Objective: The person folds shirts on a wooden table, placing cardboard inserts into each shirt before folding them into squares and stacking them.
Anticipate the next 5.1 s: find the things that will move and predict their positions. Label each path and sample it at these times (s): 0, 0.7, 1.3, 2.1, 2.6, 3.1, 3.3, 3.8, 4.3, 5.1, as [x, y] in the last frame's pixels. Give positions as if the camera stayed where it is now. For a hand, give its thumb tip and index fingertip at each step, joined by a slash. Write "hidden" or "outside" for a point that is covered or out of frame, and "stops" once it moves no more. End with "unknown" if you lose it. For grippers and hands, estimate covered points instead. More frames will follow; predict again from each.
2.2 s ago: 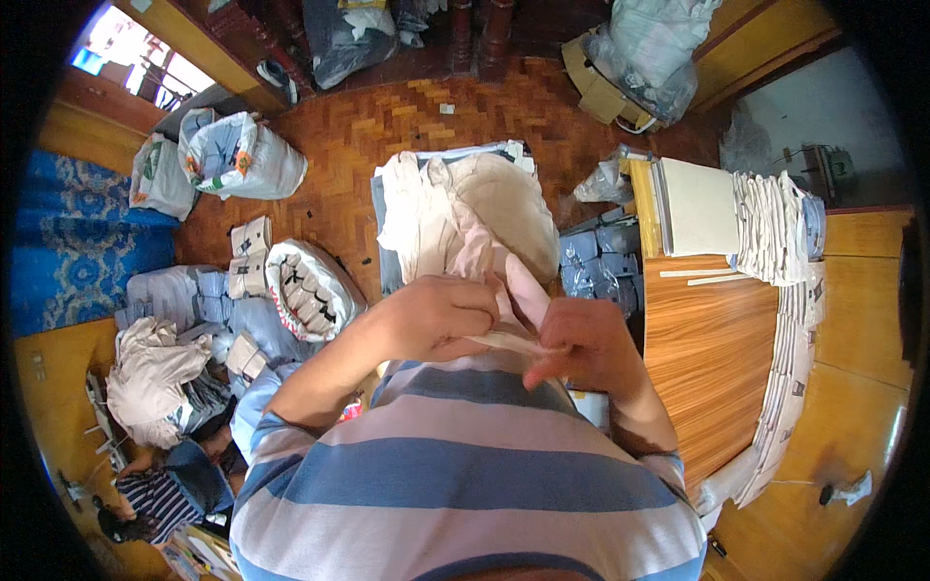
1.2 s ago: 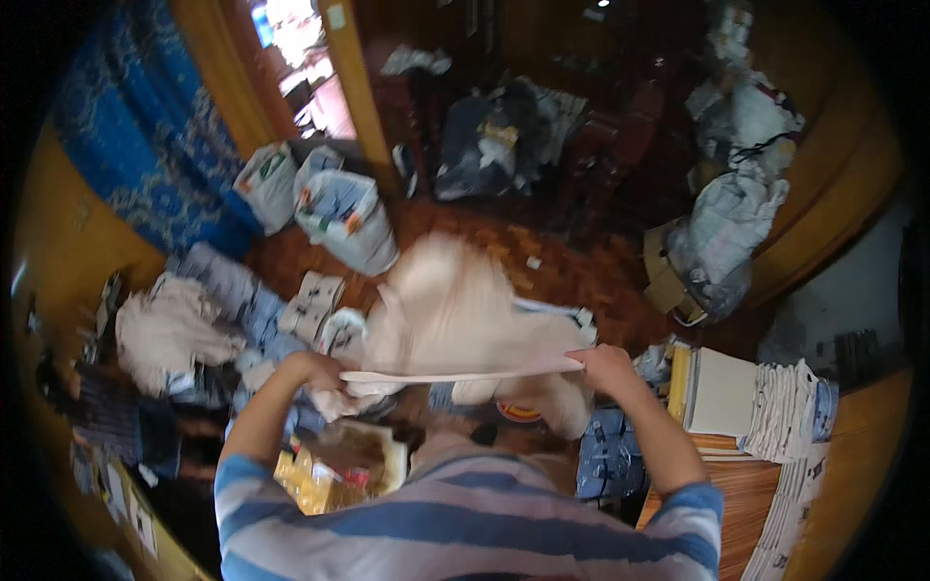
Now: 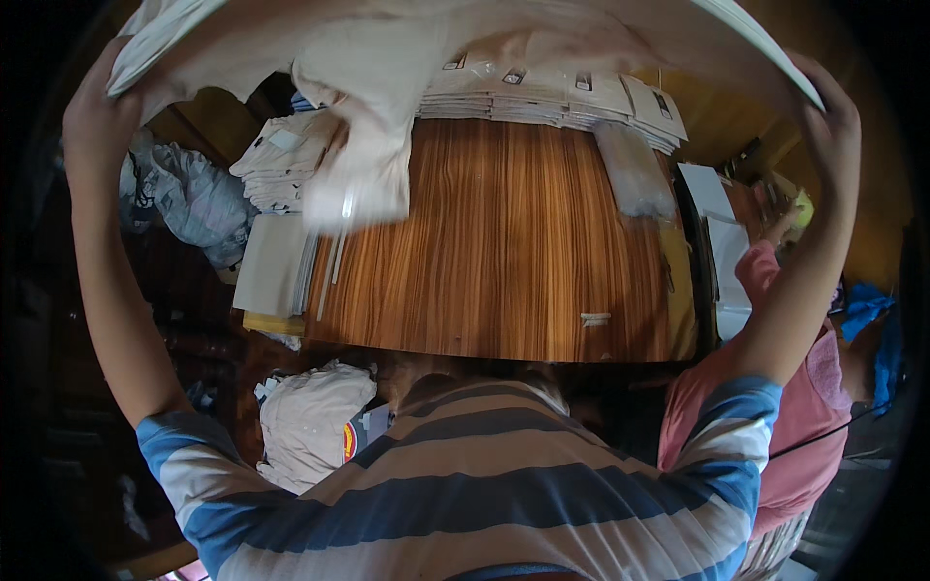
cream long-sleeved shirt: [421, 51] [488, 259] [488, 283] [486, 279] [487, 287] [494, 297] [500, 287] [507, 251] [480, 261] [458, 232]
left hand: [144, 71]/[144, 32] [389, 364]/[373, 320] [406, 324]/[393, 289] [400, 289]/[388, 275] [410, 325]/[390, 297] [408, 254]/[394, 230] [440, 219]/[431, 194] [438, 222]/[425, 199] [368, 317]/[341, 297] [377, 354]/[359, 322]
right hand: [792, 88]/[779, 58] [613, 349]/[609, 340] [612, 371]/[616, 364] [543, 260]/[548, 234] [570, 264]/[584, 241] [562, 250]/[583, 228] [557, 231]/[582, 209] [570, 207]/[588, 184] [594, 322]/[614, 290] [299, 317]/[283, 281]

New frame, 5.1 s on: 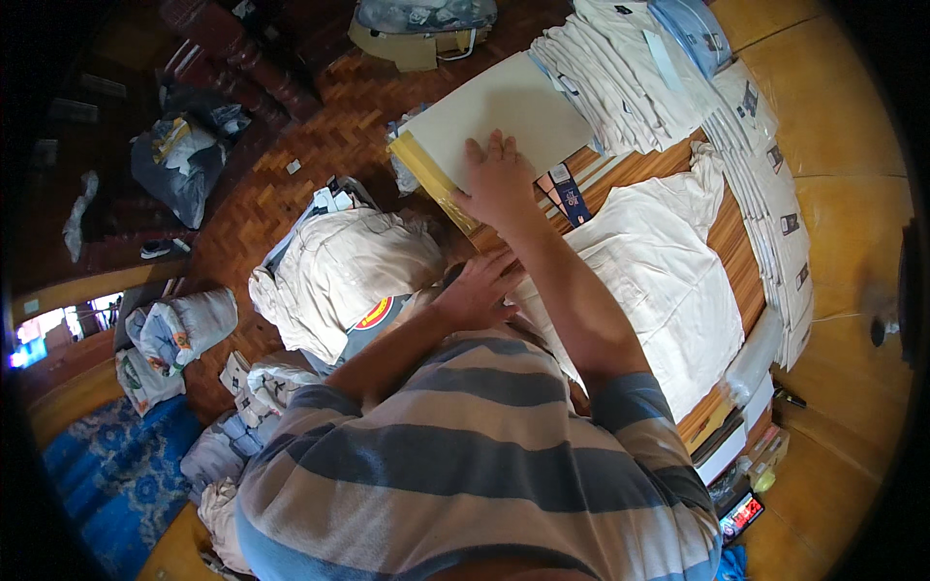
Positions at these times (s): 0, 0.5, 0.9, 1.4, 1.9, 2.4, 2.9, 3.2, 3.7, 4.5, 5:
cardboard insert sheet: [497, 128] [492, 120] [497, 126] [496, 136] [502, 142] [657, 364] [661, 383] [660, 387] [610, 274] stops
left hand: [514, 309]/[526, 268] [500, 271]/[518, 261] [491, 299]/[509, 281] [472, 274]/[496, 276] [467, 202]/[473, 212] [615, 311]/[614, 311] [622, 262]/[636, 238] [595, 228]/[612, 201] [549, 240]/[569, 215] [555, 269]/[573, 227] [550, 265]/[569, 229]
right hand: [458, 192]/[475, 139] [464, 195]/[472, 154] [479, 201]/[478, 150] [487, 207]/[488, 155] [507, 196]/[492, 171] [716, 391]/[723, 386] [665, 409]/[667, 402] [671, 412]/[674, 406] [637, 306]/[638, 300] [633, 302]/[633, 300] [623, 299]/[624, 296]

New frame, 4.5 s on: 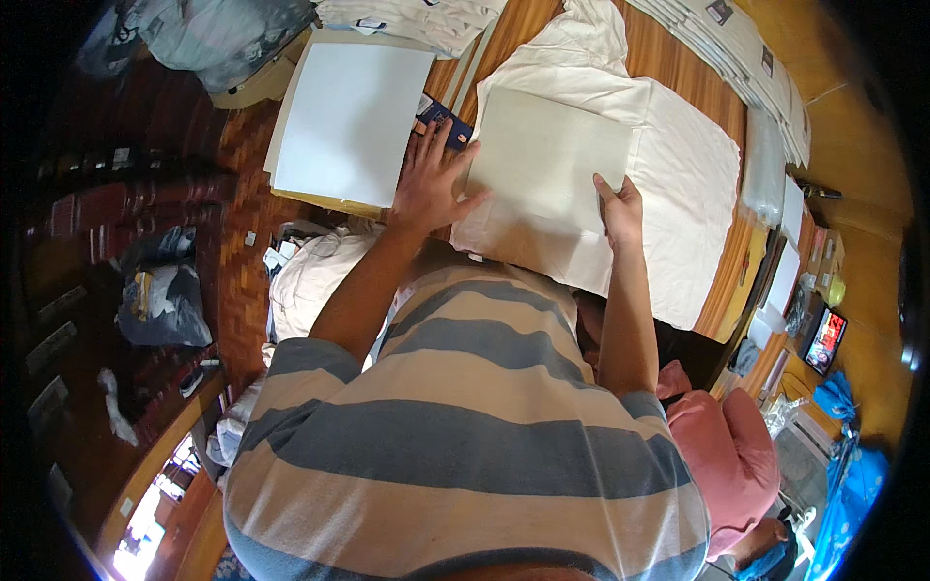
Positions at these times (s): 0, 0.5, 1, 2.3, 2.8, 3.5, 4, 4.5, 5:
cream long-sleeved shirt: [639, 189] [639, 189] [639, 189] [601, 199] [625, 192] [640, 165] [638, 169] [655, 170] [656, 193]
cardboard insert sheet: [549, 160] [543, 163] [541, 163] [553, 124] stops
left hand: [487, 193]/[479, 143] [481, 192]/[477, 147] [481, 200]/[477, 145] [464, 254]/[455, 243] [486, 142]/[470, 150] [593, 152]/[603, 134] [592, 146]/[596, 133] [592, 145]/[602, 132] [587, 217]/[605, 183]
right hand: [595, 177]/[596, 173] [584, 179]/[584, 174] [579, 175]/[580, 175] [663, 327]/[659, 320] [728, 275]/[713, 262] [600, 151]/[609, 151] [713, 245]/[708, 246] [722, 219]/[723, 223] [683, 258]/[703, 243]

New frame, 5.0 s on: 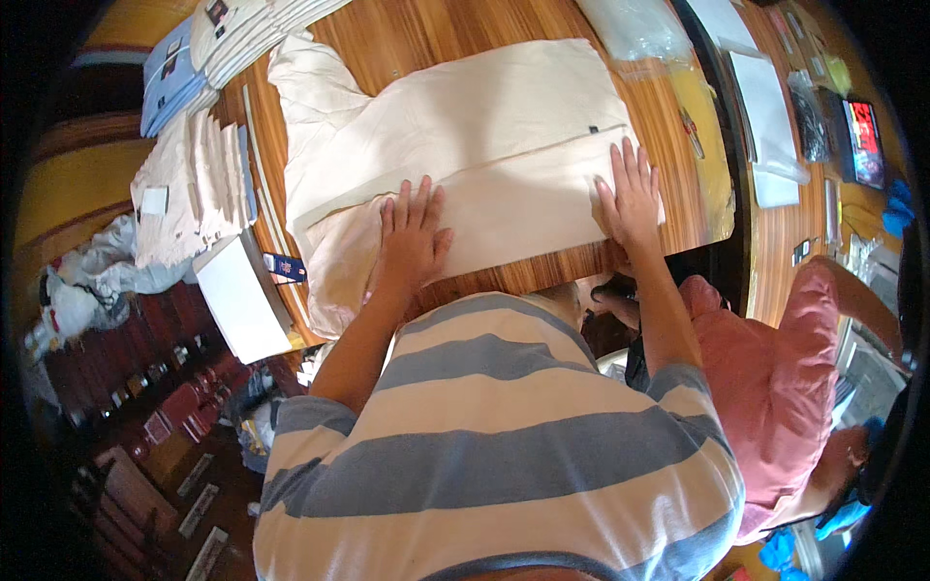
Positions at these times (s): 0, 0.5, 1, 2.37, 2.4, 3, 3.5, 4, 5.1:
cream long-sleeved shirt: [472, 167] [432, 194] [420, 211] [439, 182] [439, 187] [456, 184] [462, 200] [461, 198] [483, 238]
left hand: [448, 231]/[438, 189] [315, 296]/[301, 265] [339, 303]/[303, 260] [348, 277]/[325, 232] [349, 282]/[325, 236] [342, 290]/[330, 244] [325, 283]/[315, 250] [319, 161]/[314, 180] [437, 272]/[445, 237]
right hand: [600, 181]/[616, 145] [405, 300]/[392, 282] [338, 156]/[340, 149] [405, 54]/[410, 40] [423, 62]/[425, 48] [600, 217]/[599, 193] [628, 225]/[630, 204] [584, 98]/[588, 86] [651, 230]/[642, 216]

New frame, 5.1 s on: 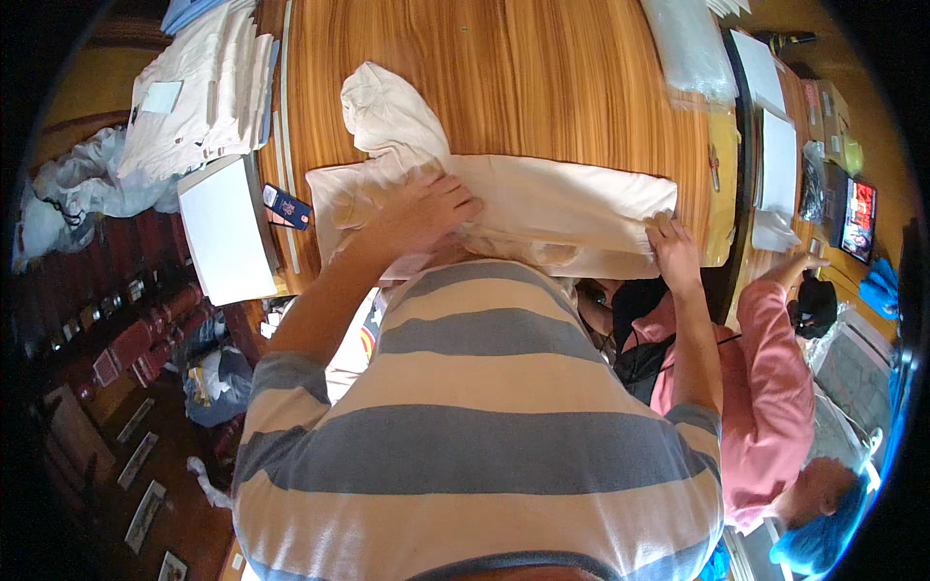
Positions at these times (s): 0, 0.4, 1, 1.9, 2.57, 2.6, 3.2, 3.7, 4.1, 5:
cream long-sleeved shirt: [497, 215] [498, 210] [481, 218] [435, 222] [483, 211] [483, 210] [509, 134] [504, 116] [496, 128] [474, 132]
cardboard insert sheet: hidden hidden hidden hidden hidden hidden [372, 34] outside outside [420, 34]
left hand: [455, 239]/[471, 205] [451, 256]/[467, 230] [496, 259]/[516, 210] [379, 255]/[385, 232] [390, 206]/[387, 179] [398, 211]/[395, 181] [446, 102]/[469, 66] [550, 254]/[584, 201] [561, 271]/[585, 240] [505, 185]/[503, 150]
right hand: [656, 242]/[651, 228] [659, 256]/[664, 242] [630, 184]/[651, 164] [517, 263]/[497, 178] [543, 179]/[566, 151] [531, 185]/[555, 151] [627, 198]/[657, 181] [612, 217]/[636, 189] [595, 276]/[601, 227] [523, 113]/[541, 102]

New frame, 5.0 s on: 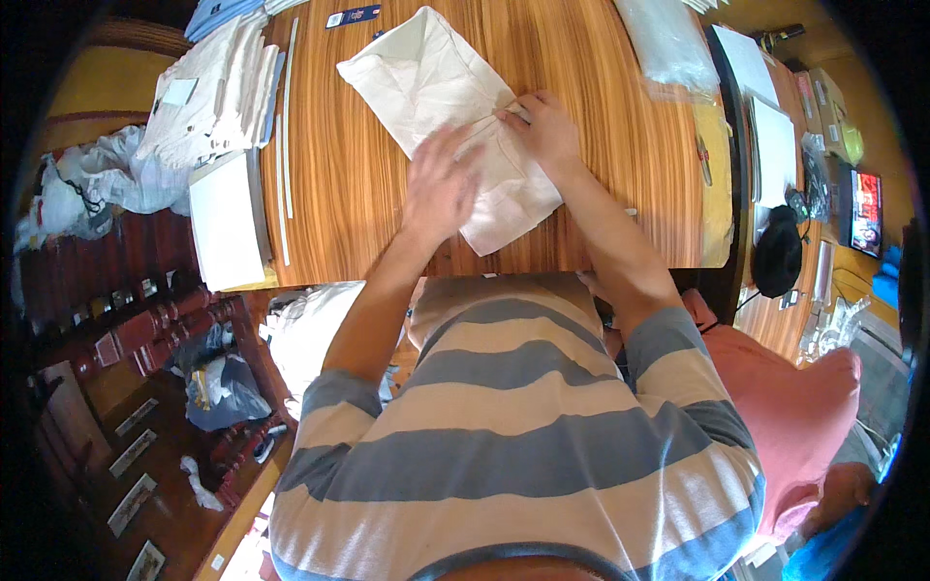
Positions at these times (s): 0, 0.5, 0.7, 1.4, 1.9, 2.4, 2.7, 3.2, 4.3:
cream long-sleeved shirt: [453, 131] [471, 162] [469, 178] [451, 147] [446, 144] [450, 134] [488, 160] [498, 184] [493, 39]
cardboard insert sheet: [400, 41] [438, 56] [437, 72] [442, 90] [441, 83] [428, 83] [435, 138] [446, 230] [468, 121]
left hand: [481, 179]/[478, 144] [446, 288]/[499, 227] [441, 295]/[498, 249] [419, 142]/[429, 151] [404, 132]/[400, 136] [480, 151]/[475, 116] [475, 136]/[453, 125] [449, 177]/[419, 167] [425, 61]/[421, 62]
right hand: [501, 112]/[521, 103] [530, 176]/[554, 171] [555, 257]/[551, 223] [494, 132]/[513, 138] [494, 115]/[509, 119] [502, 104]/[519, 95] [592, 192]/[605, 182] [531, 231]/[529, 236] [568, 79]/[570, 80]

